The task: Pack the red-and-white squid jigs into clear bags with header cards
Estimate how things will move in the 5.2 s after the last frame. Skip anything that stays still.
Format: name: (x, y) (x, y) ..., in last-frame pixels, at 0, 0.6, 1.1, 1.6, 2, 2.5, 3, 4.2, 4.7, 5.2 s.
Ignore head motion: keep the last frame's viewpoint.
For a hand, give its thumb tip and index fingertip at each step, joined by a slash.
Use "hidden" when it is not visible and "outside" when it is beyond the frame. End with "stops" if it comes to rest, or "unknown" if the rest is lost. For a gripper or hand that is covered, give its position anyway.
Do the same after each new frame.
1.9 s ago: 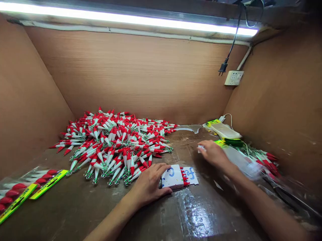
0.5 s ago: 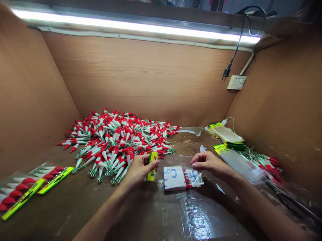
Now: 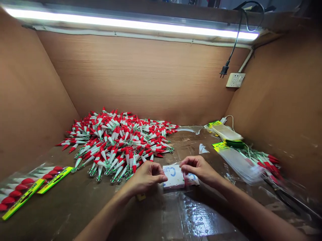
white cardboard sleeve with blue lettering: (177, 177) (176, 184) (184, 170) (197, 170) (201, 174) (195, 178) (194, 182) (198, 180) (197, 178) (200, 177)
clear bag with yellow header card: (166, 175) (152, 171) (157, 159) (161, 169) (175, 181) (158, 179) (155, 184) (158, 183) (158, 181) (157, 184)
bunch of red-and-white squid jigs: (186, 178) hidden hidden (192, 169) (195, 174) (188, 179) (186, 183) (191, 180) (190, 178) (194, 177)
left hand: (168, 178)/(164, 178) (156, 155)/(153, 166) (157, 161)/(153, 165) (163, 170)/(158, 174) (176, 188)/(169, 184) (187, 202)/(175, 184) (181, 190)/(181, 183) (176, 179)/(176, 184) (171, 172)/(169, 178) (179, 183)/(180, 187)
right hand: (182, 167)/(180, 167) (188, 189)/(170, 171) (173, 197)/(174, 181) (202, 180)/(197, 161) (209, 187)/(199, 165) (203, 191)/(190, 165) (201, 196)/(188, 168) (206, 195)/(194, 164) (206, 193)/(194, 164) (210, 190)/(197, 162)

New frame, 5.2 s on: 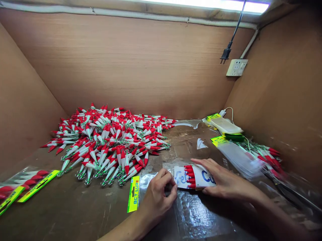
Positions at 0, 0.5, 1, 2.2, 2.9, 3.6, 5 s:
white cardboard sleeve with blue lettering: (197, 177) (190, 184) (188, 184) (186, 187) (188, 188) (173, 195) (149, 163)
bunch of red-and-white squid jigs: (191, 177) (182, 185) (178, 182) (174, 188) (170, 176) hidden hidden
left hand: (174, 185)/(175, 189) (177, 190)/(180, 194) (177, 192)/(179, 192) (184, 199)/(179, 182) (188, 200)/(183, 194) (183, 204)/(180, 165) (137, 168)/(161, 154)
right hand: (208, 190)/(194, 160) (198, 198)/(185, 166) (195, 197)/(180, 176) (190, 202)/(179, 177) (187, 205)/(177, 179) (175, 211)/(159, 171) (158, 157)/(153, 135)

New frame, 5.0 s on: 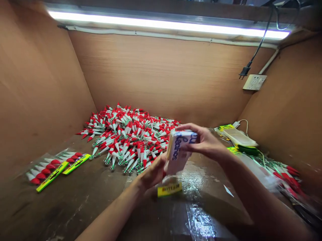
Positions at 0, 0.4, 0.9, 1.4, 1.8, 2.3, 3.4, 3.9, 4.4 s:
white cardboard sleeve with blue lettering: (179, 151) (181, 142) (179, 157) (175, 151) (174, 153) (178, 149) (210, 155) stops
clear bag with yellow header card: (171, 175) (178, 158) (168, 179) (166, 183) (165, 183) (168, 175) (176, 171) (181, 167) (181, 169)
left hand: (164, 157)/(180, 151) (167, 149)/(166, 139) (180, 189)/(188, 160) (188, 174)/(185, 165) (188, 173)/(186, 159) (187, 174)/(184, 155) (179, 164)/(177, 147) (181, 161)/(179, 159) (178, 156)/(177, 157)
right hand: (183, 150)/(177, 132) (184, 140)/(182, 134) (186, 159)/(174, 138) (165, 161)/(171, 124) (166, 159)/(168, 126) (169, 151)/(173, 125) (181, 173)/(177, 173) (186, 168)/(183, 170) (184, 167)/(182, 170)

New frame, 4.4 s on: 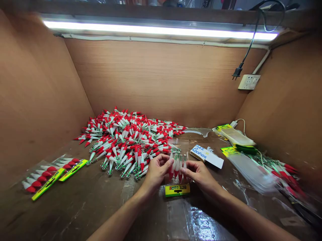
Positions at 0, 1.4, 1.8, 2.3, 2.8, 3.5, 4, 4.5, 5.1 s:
clear bag with yellow header card: (178, 171) (173, 198) (172, 197) (173, 200) (174, 204) (173, 213) (174, 183) (178, 178) (181, 178)
bunch of red-and-white squid jigs: (178, 167) (178, 190) (178, 192) (179, 193) (179, 198) (174, 207) (175, 177) (179, 172) (181, 173)
left hand: (174, 159)/(174, 160) (181, 176)/(177, 177) (180, 177)/(177, 178) (180, 182)/(180, 168) (180, 190)/(180, 170) (179, 193)/(176, 165) (176, 167)/(166, 147) (179, 169)/(175, 171) (183, 175)/(179, 173)
right hand: (181, 169)/(179, 172) (190, 174)/(185, 171) (190, 177)/(186, 176) (188, 176)/(183, 175) (185, 177)/(182, 178) (181, 180)/(176, 176) (176, 176)/(173, 176) unknown

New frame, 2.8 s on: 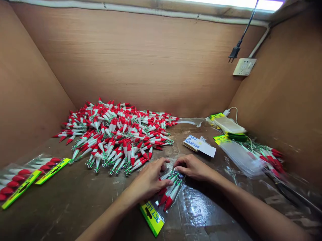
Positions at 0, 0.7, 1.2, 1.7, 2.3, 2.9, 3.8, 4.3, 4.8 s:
clear bag with yellow header card: (165, 197) (164, 207) (165, 178) (169, 172) (172, 172) (169, 173) (175, 173) (176, 173) (173, 174)
bunch of red-and-white squid jigs: (171, 191) (166, 201) (166, 171) (170, 166) (172, 166) (170, 167) (176, 169) (177, 169) (174, 168)
left hand: (172, 184)/(171, 163) (171, 187)/(168, 158) (166, 162)/(156, 140) (169, 163)/(166, 164) (174, 169)/(171, 167) (175, 168)/(172, 167) (177, 169)/(172, 163) (176, 170)/(174, 164) (176, 169)/(171, 170)
right hand: (176, 169)/(174, 171) (172, 174)/(167, 170) (167, 171)/(165, 170) unknown

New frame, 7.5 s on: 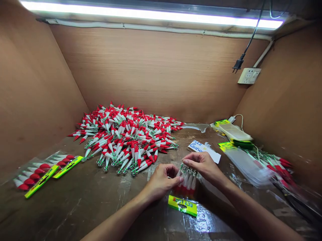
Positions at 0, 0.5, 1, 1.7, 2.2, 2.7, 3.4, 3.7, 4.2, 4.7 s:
clear bag with yellow header card: (186, 187) (183, 187) (178, 185) (177, 183) (177, 183) (175, 184) (174, 176) (174, 178) (181, 188) (182, 193)
bunch of red-and-white squid jigs: (187, 181) (185, 180) (180, 179) (179, 176) (179, 175) (176, 175) (174, 170) (175, 172) (180, 185) (180, 189)
left hand: (183, 179)/(180, 179) (187, 183)/(185, 179) (183, 177)/(177, 178) (181, 171)/(177, 173) (185, 180)/(181, 179) (185, 182)/(180, 181) (185, 173)/(178, 171) (185, 176)/(180, 173) (176, 164)/(175, 169) (179, 167)/(176, 171)
right hand: (184, 161)/(184, 162) (185, 159)/(186, 163) (186, 156)/(185, 163) (186, 158)/(186, 161) (185, 159)/(186, 163) (183, 159)/(182, 164) (181, 170)/(182, 169) (183, 159)/(182, 158) (183, 162)/(181, 159) (179, 166)/(182, 172)

